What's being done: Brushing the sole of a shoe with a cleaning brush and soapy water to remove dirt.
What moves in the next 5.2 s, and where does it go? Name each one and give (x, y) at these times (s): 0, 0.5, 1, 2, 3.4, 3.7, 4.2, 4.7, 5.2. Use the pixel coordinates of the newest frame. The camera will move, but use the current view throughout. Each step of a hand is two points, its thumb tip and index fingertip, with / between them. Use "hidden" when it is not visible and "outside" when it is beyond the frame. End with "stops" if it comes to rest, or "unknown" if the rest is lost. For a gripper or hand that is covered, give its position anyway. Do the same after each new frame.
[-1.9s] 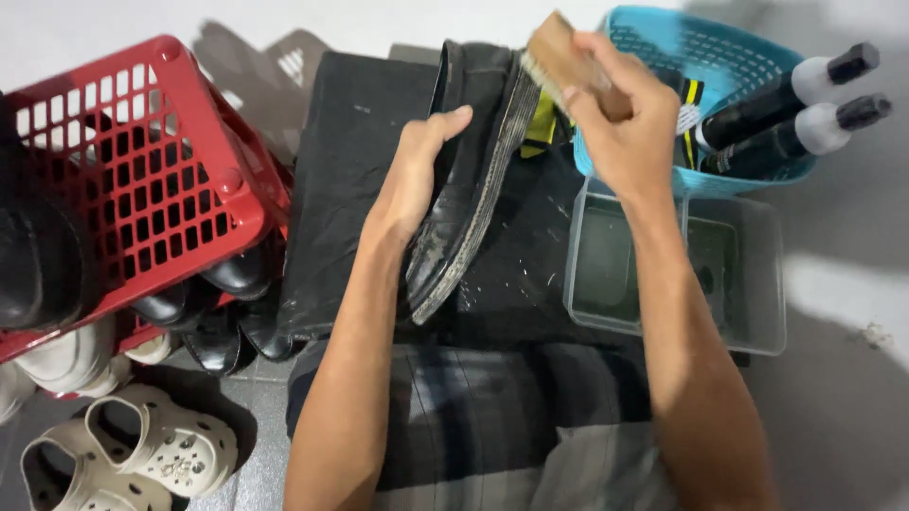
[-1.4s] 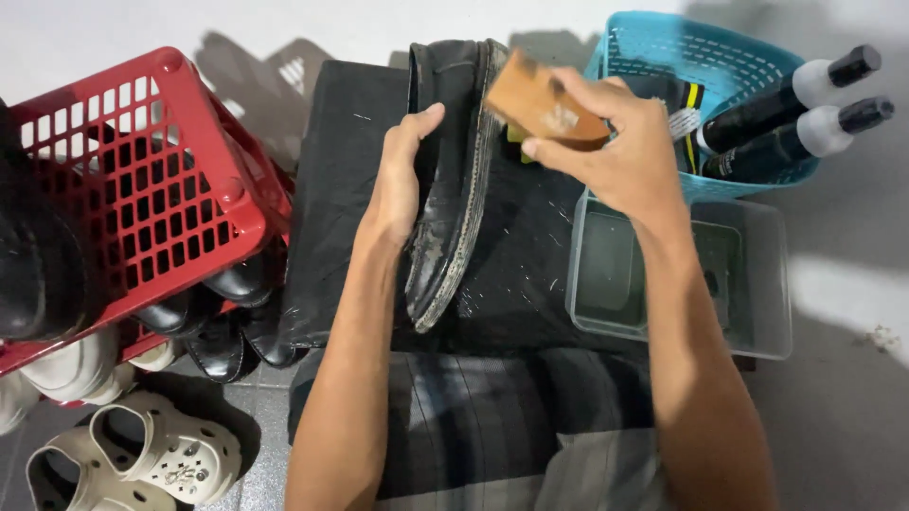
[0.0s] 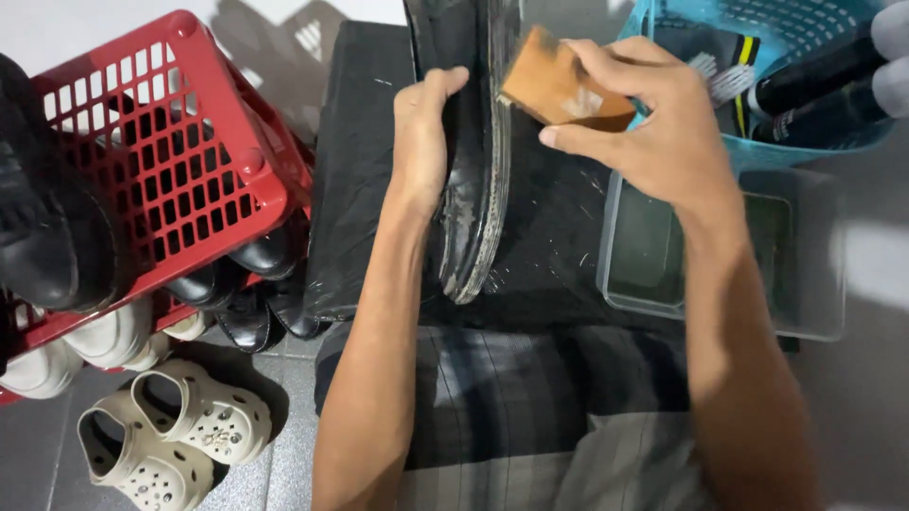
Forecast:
black leather loafer: (474, 142) (467, 140) (463, 135) (429, 127) (481, 127) (473, 123) (480, 125) (484, 133) (486, 129)
wooden scrub brush: (565, 88) (556, 181) (538, 186) (497, 186) (618, 6) (596, 19) (561, 37) (575, 37) (580, 20)
left hand: (458, 71)/(452, 111) (437, 70)/(466, 62) (429, 61)/(460, 55) (399, 44)/(409, 81) (470, 87)/(456, 135) (465, 81)/(423, 119) (444, 76)/(437, 108) (441, 85)/(432, 116) (440, 96)/(441, 116)
right hand: (549, 135)/(561, 51) (569, 229)/(529, 157) (547, 234)/(508, 164) (493, 233)/(479, 168) (638, 10)/outside (608, 21)/outside (562, 67)/outside (579, 53)/outside (582, 45)/outside

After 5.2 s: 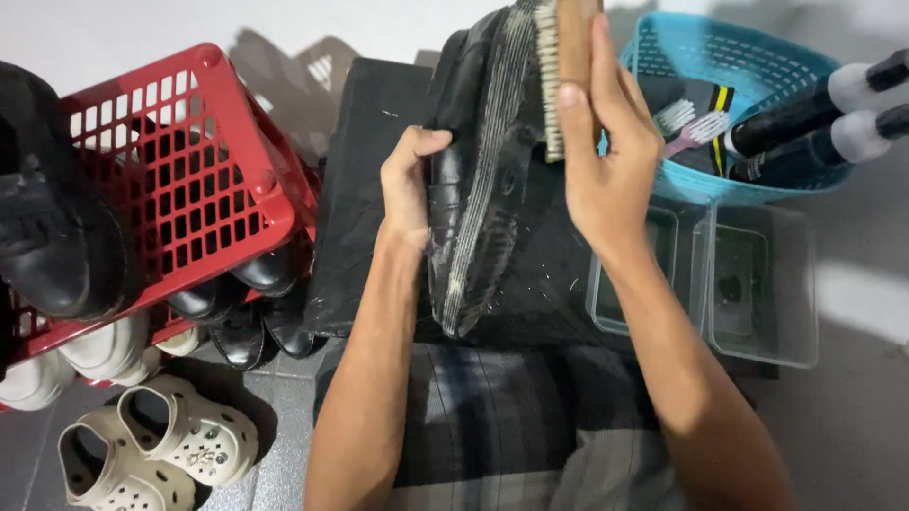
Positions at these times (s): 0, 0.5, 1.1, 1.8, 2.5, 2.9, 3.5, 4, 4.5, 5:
black leather loafer: (484, 165) (491, 178) (500, 183) (500, 179) (431, 137) (400, 145) (425, 168) (428, 176) (430, 176) (438, 178)
wooden scrub brush: (567, 78) (617, 59) (636, 69) (624, 69) (512, 120) (476, 142) (495, 259) (471, 258) (456, 263) (471, 254)
left hand: (444, 135)/(444, 152) (479, 172)/(434, 176) (487, 179)/(436, 177) (488, 181)/(435, 177) (264, 120)/(366, 62) (254, 115)/(320, 72) (410, 114)/(386, 135) (420, 114)/(399, 136) (428, 121)/(404, 138) (437, 119)/(426, 134)
right hand: (569, 98)/(603, 33) (622, 77)/(634, 34) (646, 69)/(657, 33) (631, 74)/(640, 42) (493, 123)/(494, 107) (480, 181)/(480, 118) (516, 294)/(469, 217) (489, 291)/(454, 253) (463, 297)/(431, 230) (473, 305)/(472, 224)

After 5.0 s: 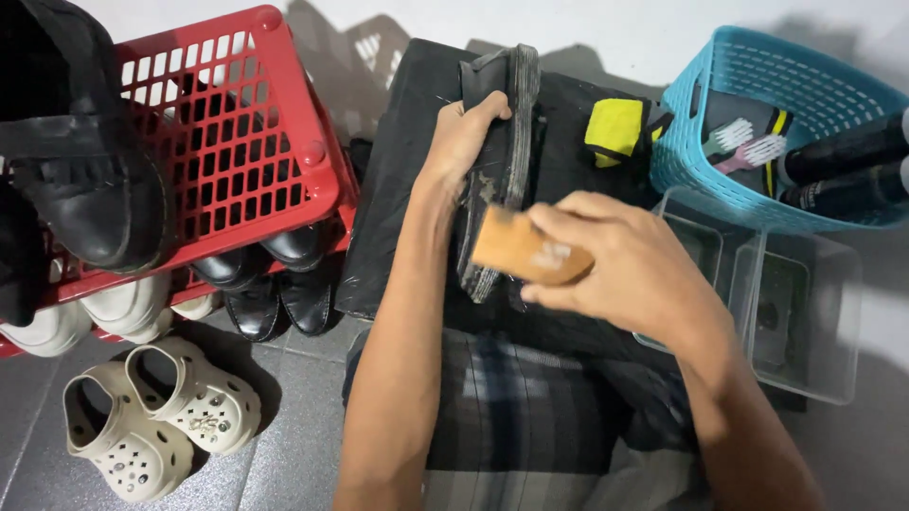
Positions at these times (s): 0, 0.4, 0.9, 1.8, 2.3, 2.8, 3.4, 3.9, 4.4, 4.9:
wooden scrub brush: (531, 248) (548, 226) (566, 204) (551, 224) (555, 196) (557, 227) (575, 159) (576, 184) (576, 179) (566, 218)
left hand: (508, 107)/(495, 122) (512, 111)/(486, 128) (513, 109)/(476, 127) (512, 109)/(495, 131) (513, 109)/(491, 131) (513, 106)/(494, 128) (516, 109)/(496, 132) (517, 109)/(503, 131) (519, 109)/(494, 130) (515, 109)/(503, 131)
right hand: (528, 300)/(535, 218) (551, 262)/(541, 202) (556, 252)/(553, 181) (545, 271)/(540, 208) (536, 237)/(560, 176) (547, 278)/(546, 208) (554, 203)/(585, 137) (566, 220)/(570, 151) (555, 223)/(580, 142) (558, 273)/(535, 195)

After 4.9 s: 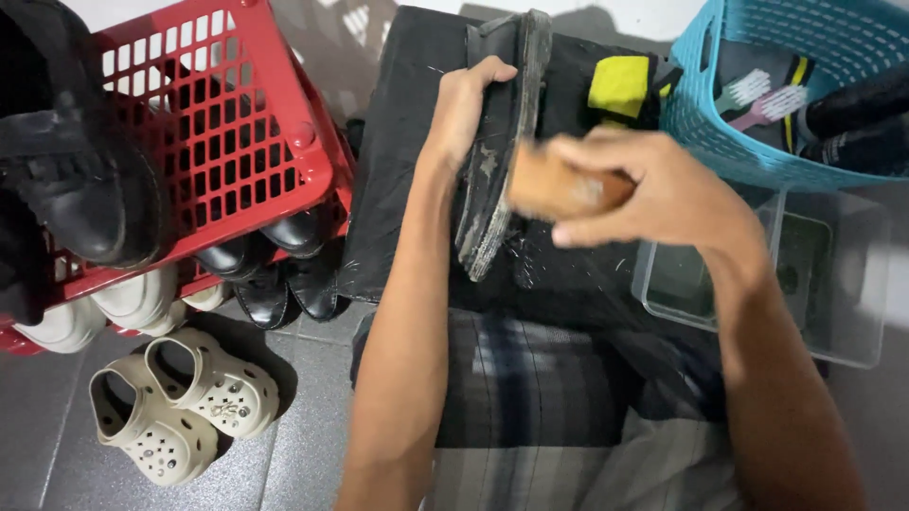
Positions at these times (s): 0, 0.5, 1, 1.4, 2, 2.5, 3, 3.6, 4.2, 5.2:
black leather loafer: (501, 139) (507, 139) (510, 131) (502, 111) (524, 100) (553, 111) (555, 122) (549, 110) (558, 124) (488, 112)
wooden scrub brush: (568, 186) (524, 252) (566, 105) (550, 134) (610, 91) outside (682, 10) (701, 17) outside (596, 97)
left hand: (509, 71)/(498, 96) (515, 71)/(483, 95) (508, 54)/(497, 78) (462, 41)/(481, 46) (481, 44)/(497, 54) (520, 85)/(492, 97) (534, 101)/(502, 111) (564, 111)/(494, 120) (566, 124)/(495, 126) (431, 63)/(469, 65)
right hand: (561, 244)/(534, 162) (527, 302)/(503, 232) (556, 110)/(565, 76) (531, 171)/(562, 131) (602, 95)/(633, 66) outside (670, 32)/outside (687, 47)/outside (708, 4)/outside (604, 72)/(572, 89)

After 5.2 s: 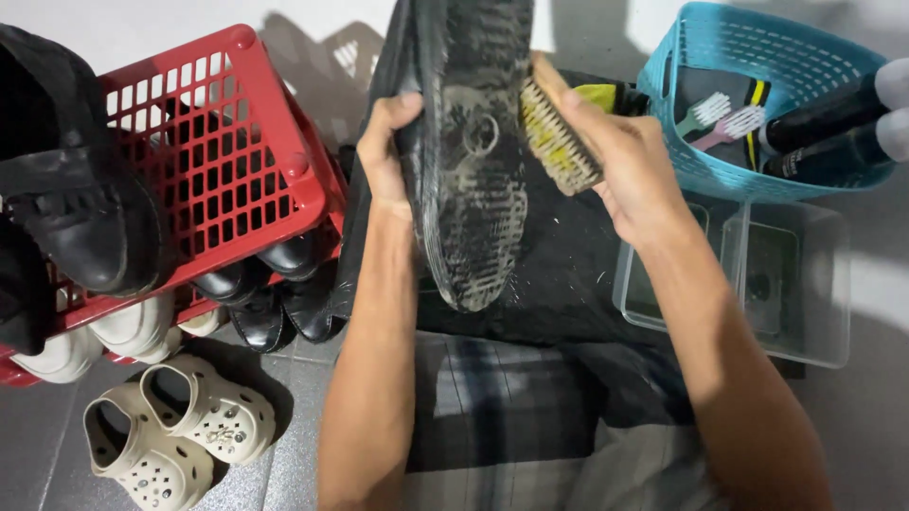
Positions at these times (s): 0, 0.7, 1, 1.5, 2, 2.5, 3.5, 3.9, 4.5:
black leather loafer: (464, 142) (434, 134) (420, 124) (428, 139) (466, 142) (501, 142) (492, 161) (486, 161) (497, 162)
wooden scrub brush: (560, 128) (566, 175) (581, 189) (512, 158) (513, 154) (551, 219) (572, 152) (567, 158) (594, 107)
left hand: (410, 101)/(446, 101) (357, 80)/(380, 84) (337, 81)/(355, 84) (373, 75)/(391, 88) (438, 94)/(430, 112) (483, 79)/(456, 139) (490, 90)/(470, 137) (486, 84)/(444, 127) (505, 97)/(476, 140)
right hand: (564, 106)/(539, 120) (565, 173)/(559, 165) (580, 190)/(568, 156) (513, 196)/(521, 128) (510, 188)/(541, 121) (557, 256)/(540, 184) (559, 203)/(567, 126) (552, 212)/(564, 139) (576, 142)/(614, 76)

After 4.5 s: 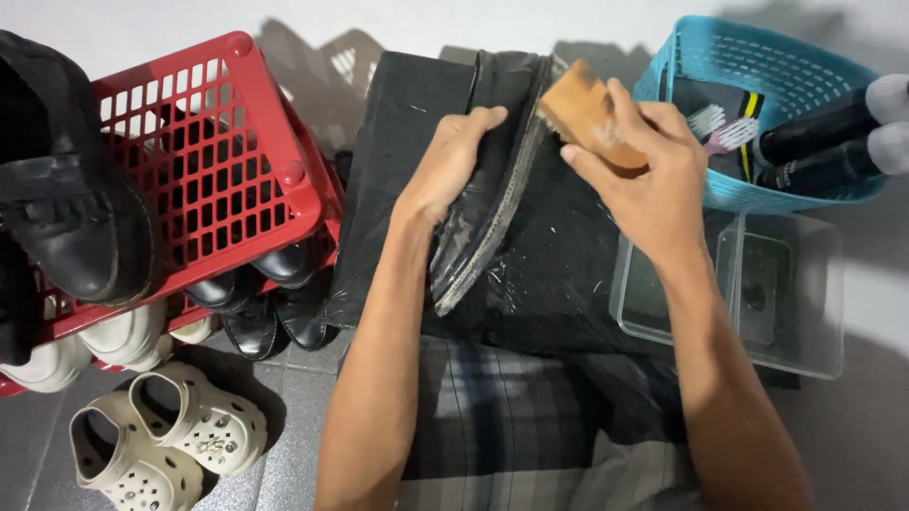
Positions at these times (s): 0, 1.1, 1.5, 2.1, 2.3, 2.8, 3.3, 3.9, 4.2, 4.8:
black leather loafer: (494, 173) (501, 182) (494, 179) (505, 183) (497, 182) (477, 164) (465, 166) (452, 178) (445, 150) (450, 165)
wooden scrub brush: (591, 119) (627, 106) (609, 119) (629, 86) (610, 118) (543, 238) (503, 256) (505, 215) (484, 227) (516, 188)
left hand: (502, 109)/(474, 151) (500, 131)/(494, 176) (508, 122)/(476, 159) (513, 129)/(457, 152) (508, 136)/(452, 156) (470, 96)/(444, 142) (452, 92)/(468, 124) (441, 95)/(456, 119) (383, 77)/(405, 77) (390, 90)/(435, 97)
right hand: (573, 154)/(611, 89) (598, 142)/(645, 76) (583, 168)/(620, 95) (610, 121)/(650, 51) (600, 160)/(617, 83) (545, 285)/(516, 211) (496, 284)/(490, 221) (490, 258)/(501, 190) (467, 270)/(492, 198) (500, 191)/(518, 194)

